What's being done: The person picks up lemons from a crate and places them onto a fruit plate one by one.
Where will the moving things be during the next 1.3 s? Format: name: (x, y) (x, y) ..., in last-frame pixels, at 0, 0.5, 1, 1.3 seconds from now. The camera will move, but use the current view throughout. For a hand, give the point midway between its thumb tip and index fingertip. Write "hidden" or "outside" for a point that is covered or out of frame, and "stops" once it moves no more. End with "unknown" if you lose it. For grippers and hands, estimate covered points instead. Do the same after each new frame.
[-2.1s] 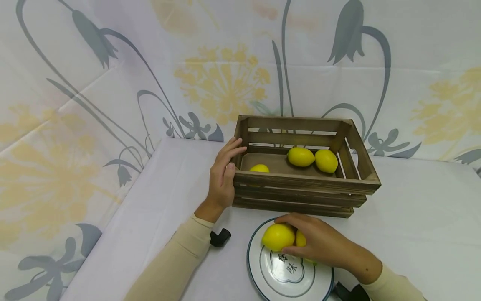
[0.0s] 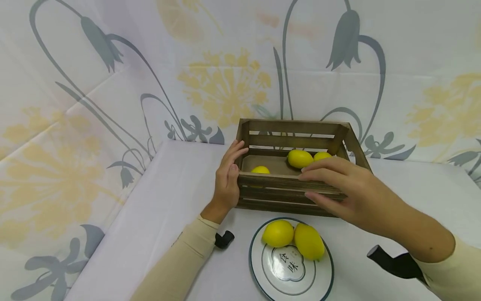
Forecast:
right hand: (306, 189) (302, 157) (299, 136) (292, 132)

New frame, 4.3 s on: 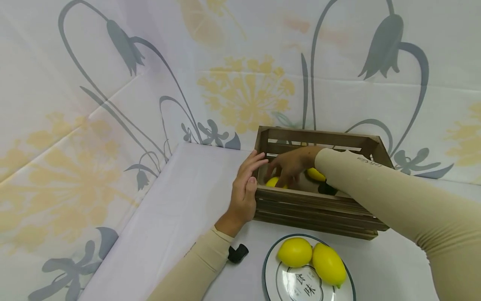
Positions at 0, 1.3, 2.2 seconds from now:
yellow lemon: (276, 183) (284, 172) (293, 147)
right hand: (272, 183) (280, 173) (289, 148)

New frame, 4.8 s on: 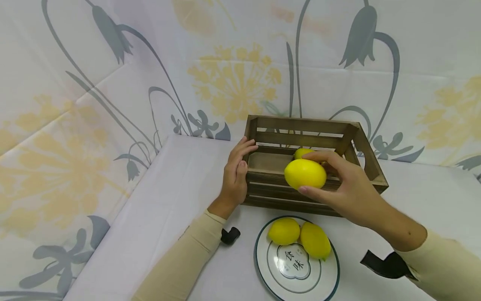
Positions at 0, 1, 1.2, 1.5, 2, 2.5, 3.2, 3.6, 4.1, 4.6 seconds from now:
yellow lemon: (305, 175) (301, 201) (303, 206) (301, 215) (296, 226) (287, 239) (278, 256) (276, 259) stops
right hand: (304, 174) (299, 201) (300, 204) (298, 212) (291, 225) (283, 240) (271, 254) (268, 261) stops

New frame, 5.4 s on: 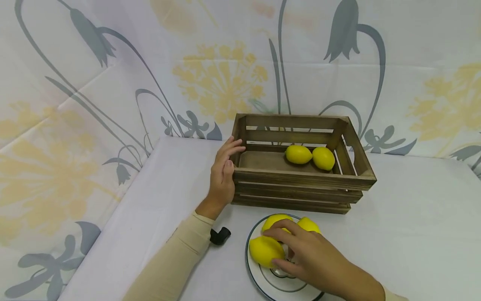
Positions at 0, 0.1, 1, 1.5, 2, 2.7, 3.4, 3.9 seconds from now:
right hand: (269, 249) (270, 247) (288, 225) (297, 204) (300, 178) (298, 126) (299, 108) (298, 107)

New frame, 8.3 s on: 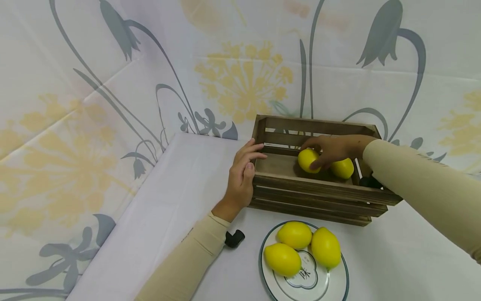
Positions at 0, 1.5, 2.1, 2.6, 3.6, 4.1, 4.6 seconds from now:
yellow lemon: (310, 161) (324, 137) (335, 147) (341, 165) (337, 212) (328, 236) (321, 251)
right hand: (306, 161) (320, 137) (331, 146) (338, 165) (337, 210) (328, 232) (319, 248)

